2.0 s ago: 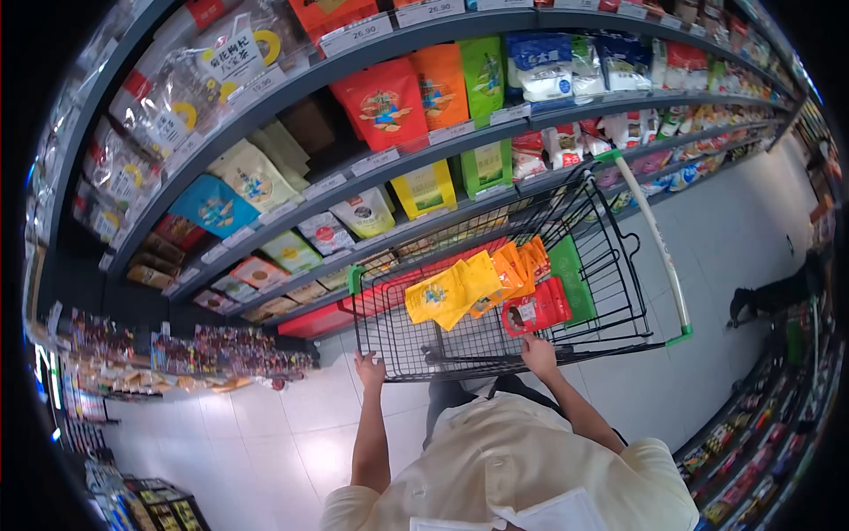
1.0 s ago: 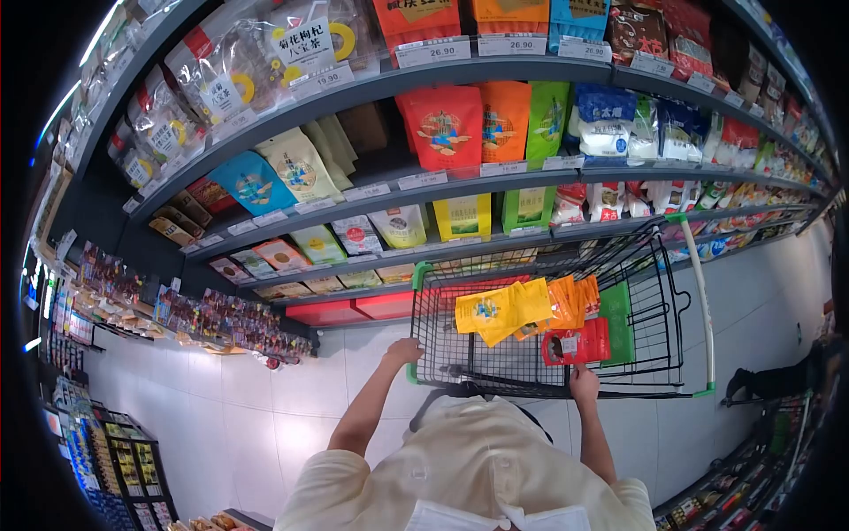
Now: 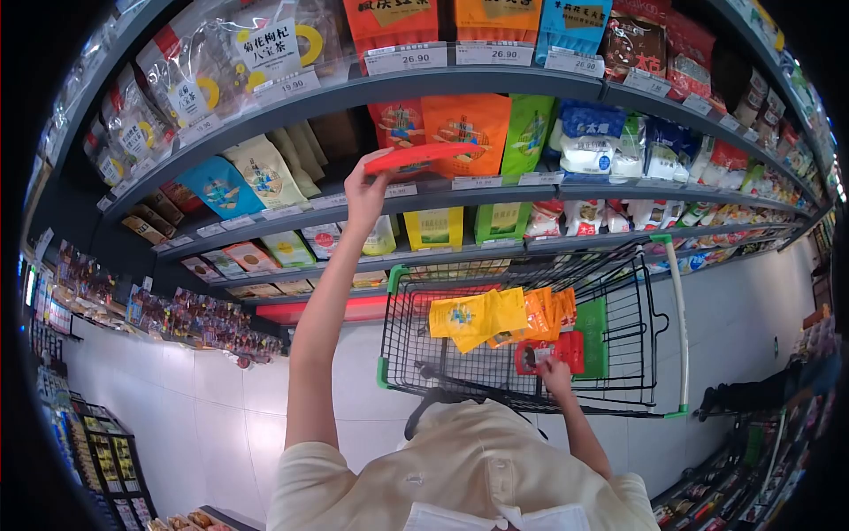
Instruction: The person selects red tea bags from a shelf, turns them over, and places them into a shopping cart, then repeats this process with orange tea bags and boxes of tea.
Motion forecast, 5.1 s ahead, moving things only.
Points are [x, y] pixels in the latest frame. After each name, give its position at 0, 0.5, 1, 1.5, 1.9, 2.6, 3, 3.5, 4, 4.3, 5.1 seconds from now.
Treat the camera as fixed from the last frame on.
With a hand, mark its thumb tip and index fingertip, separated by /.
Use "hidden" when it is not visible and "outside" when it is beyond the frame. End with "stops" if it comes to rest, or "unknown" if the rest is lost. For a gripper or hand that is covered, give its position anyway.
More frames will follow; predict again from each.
red tea pouch: [422, 158] [509, 258] [555, 313] [519, 295] [504, 274] [529, 298] [523, 304] [502, 270] [514, 261] [517, 271] [494, 285]
red tea pouch: [397, 122] [397, 122] [402, 132] [391, 140] [381, 140] [387, 139] [348, 146] [370, 205] [436, 267] [456, 281] [465, 346]
orange tea pouch: hidden hidden hidden hidden hidden hidden [388, 133] [423, 195] [446, 173] [463, 186] [443, 274]
left hand: [393, 166]/[389, 154] [450, 206]/[450, 199] [393, 118]/[369, 108] [362, 129]/[362, 130] [348, 131]/[349, 131] [361, 112]/[357, 108] [311, 116]/[312, 113] [341, 186]/[353, 188] [401, 239]/[416, 233] [423, 250]/[436, 247] [438, 308]/[440, 305]
right hand: [541, 363]/[542, 360] [513, 306]/[516, 284] [553, 349]/[555, 335] [521, 332]/[523, 319] [509, 314]/[510, 299] [530, 334]/[531, 320] [526, 337]/[526, 325] [519, 310]/[515, 296] [529, 301]/[520, 284] [520, 306]/[510, 292] [501, 327]/[490, 325]

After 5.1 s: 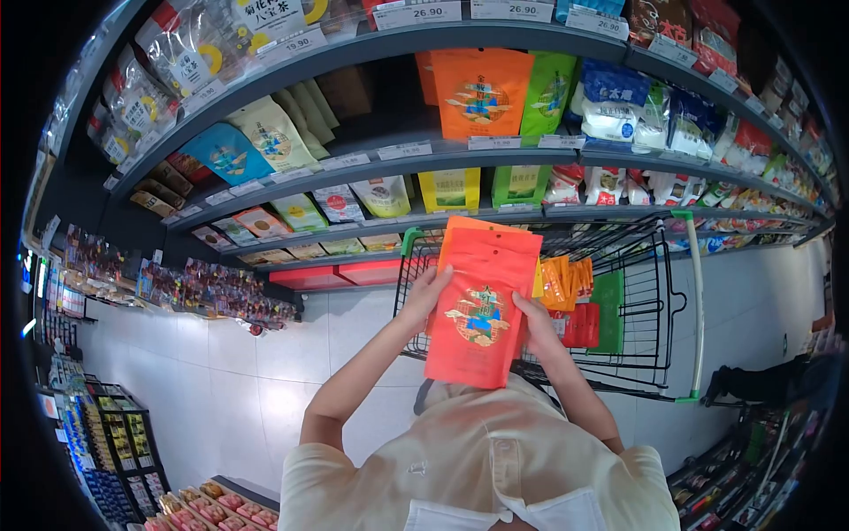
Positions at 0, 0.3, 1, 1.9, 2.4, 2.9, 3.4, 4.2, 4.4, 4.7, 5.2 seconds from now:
red tea pouch: [511, 250] [520, 232] [585, 264] [592, 186] [542, 173] [537, 216] [520, 224] stops
red tea pouch: [479, 312] [500, 306] [553, 328] [548, 265] [513, 264] [449, 220] [406, 211] [406, 215] [405, 216] [411, 218] [421, 222]
orange tea pouch: [458, 236] [447, 236] [385, 95] [420, 85] stops
left hand: [452, 271]/[454, 269] [421, 236]/[426, 226] [358, 75]/[358, 69] [497, 260]/[513, 264] [472, 281]/[479, 266] [406, 240]/[422, 231] [356, 234]/[371, 232] [358, 237]/[372, 238] [356, 239]/[370, 240] unknown
right hand: [517, 294]/[506, 291] [535, 279]/[522, 272] [591, 310]/[580, 299] [597, 245]/[582, 237] [559, 236]/[545, 233] [523, 270]/[524, 247] [543, 270]/[542, 248] [549, 262]/[546, 244] stops

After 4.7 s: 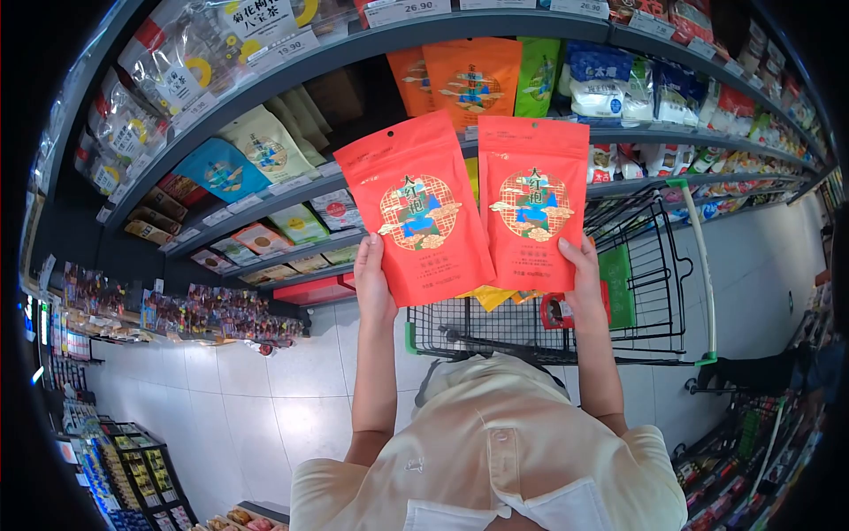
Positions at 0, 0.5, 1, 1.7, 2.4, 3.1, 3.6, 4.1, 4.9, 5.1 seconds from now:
red tea pouch: [532, 204] [534, 205] [530, 210] [393, 193] [484, 254] [556, 236] [555, 220] [543, 225] [543, 236] [546, 240]
red tea pouch: [422, 210] [433, 213] [444, 216] [472, 227] [442, 244] [494, 245] [455, 217] [446, 221] stops
right hand: [563, 240]/[556, 223] [564, 239]/[557, 224] [545, 243]/[539, 225] [505, 257]/[520, 219] [505, 256]/[511, 230] [558, 245]/[543, 235] [579, 237]/[567, 220] [567, 245]/[556, 228] [565, 261]/[556, 238] [566, 264]/[556, 244]

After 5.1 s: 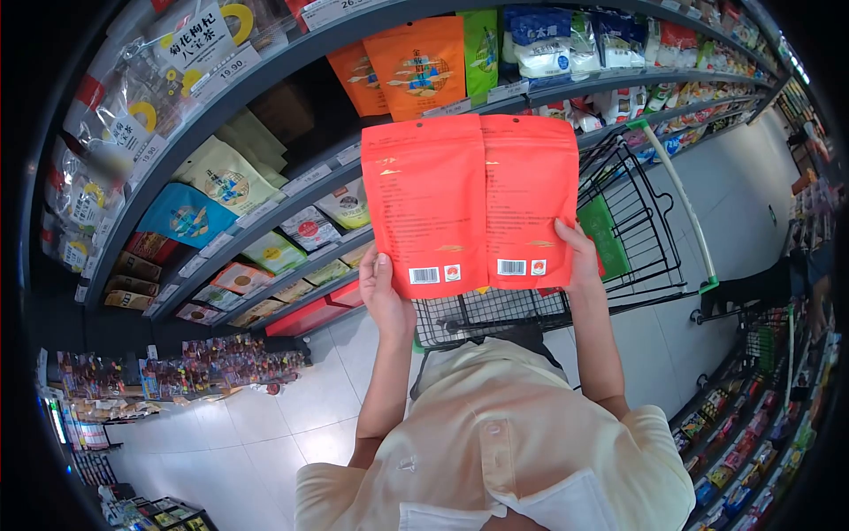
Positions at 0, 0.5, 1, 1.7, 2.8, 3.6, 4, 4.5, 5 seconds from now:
red tea pouch: [531, 202] [512, 202] [510, 199] [515, 207] [571, 261] [567, 276] [553, 286] [555, 284] [564, 285]
red tea pouch: [427, 207] [406, 211] [419, 213] [436, 217] [558, 251] [558, 268] [551, 280] [553, 280] [555, 287]
right hand: [557, 221]/[541, 204] [548, 219]/[533, 201] [545, 217]/[531, 198] [532, 223]/[518, 207] [595, 250]/[567, 279] [573, 278]/[568, 270] [552, 283]/[553, 280] [559, 281]/[564, 275] [550, 256]/[552, 249]

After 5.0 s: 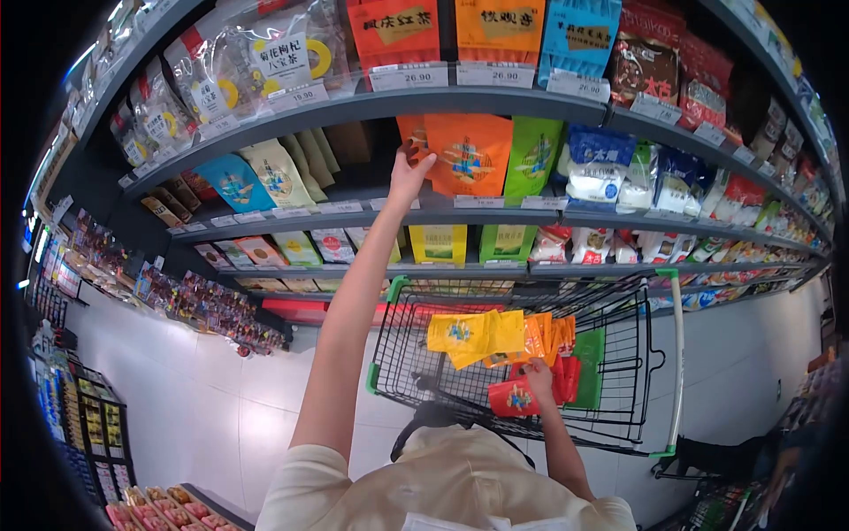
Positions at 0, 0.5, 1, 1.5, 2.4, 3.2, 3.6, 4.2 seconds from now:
orange tea pouch: [467, 154] [466, 203] [525, 271] [567, 351] [543, 358] [516, 345] [505, 345] [522, 320]
bunch of orange tea pouches: hidden [468, 150] [468, 150] [475, 155] [466, 156] [383, 158] [384, 160] [456, 296]
left hand: [429, 155]/[412, 142] [421, 200]/[428, 187] [428, 172]/[411, 141] [453, 141]/[436, 125] [435, 126]/[434, 121] [351, 157]/[350, 151] [346, 170]/[353, 158] [450, 274]/[448, 278]
right hand: [525, 366]/[530, 360] [509, 299]/[517, 283] [510, 299]/[527, 279] [555, 375]/[564, 367] [535, 381]/[542, 373] [514, 369]/[518, 361] [505, 368]/[512, 357] [535, 347]/[528, 327]

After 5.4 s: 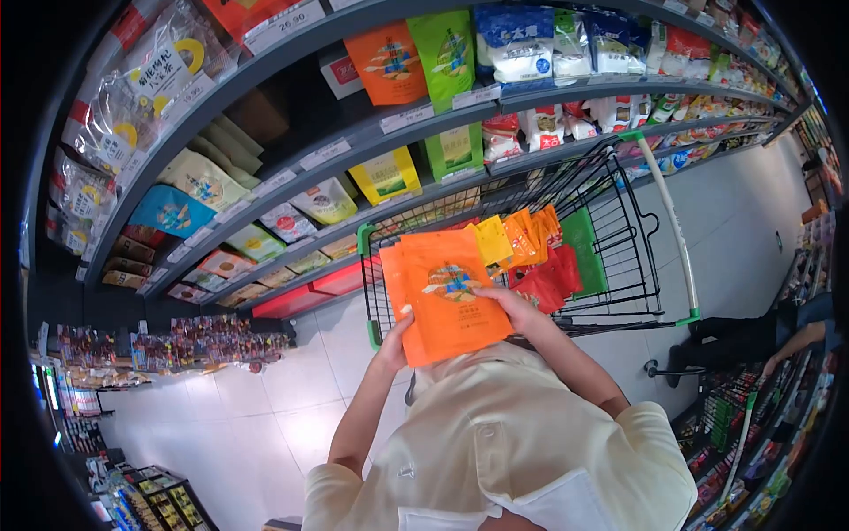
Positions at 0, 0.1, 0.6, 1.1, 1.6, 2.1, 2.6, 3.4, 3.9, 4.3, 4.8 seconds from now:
orange tea pouch: [451, 292] [451, 285] [469, 236] [490, 233] [478, 246] [510, 224] [522, 224] [496, 227] [507, 227] [526, 225] [500, 232]
bunch of orange tea pouches: [397, 285] [389, 284] [413, 261] [422, 262] [413, 256] [433, 260] [428, 243] [427, 251] [435, 237] [440, 236] [428, 243]
left hand: [408, 314]/[426, 308] [405, 308]/[421, 301] [421, 277]/[429, 264] [423, 274]/[427, 259] [431, 277]/[434, 260] [416, 269]/[416, 247] [400, 260]/[399, 237] [408, 252]/[416, 241] [408, 246]/[417, 233] [398, 242]/[422, 236] [425, 249]/[424, 235]
right hand: [476, 290]/[461, 288] [479, 281]/[463, 281] [509, 228]/[494, 220] [542, 213]/[521, 208] [525, 227]/[509, 228] [560, 209]/[543, 206] [575, 208]/[556, 202] [524, 235]/[506, 232] [533, 238]/[512, 231] [542, 241]/[512, 233] [528, 243]/[507, 238]

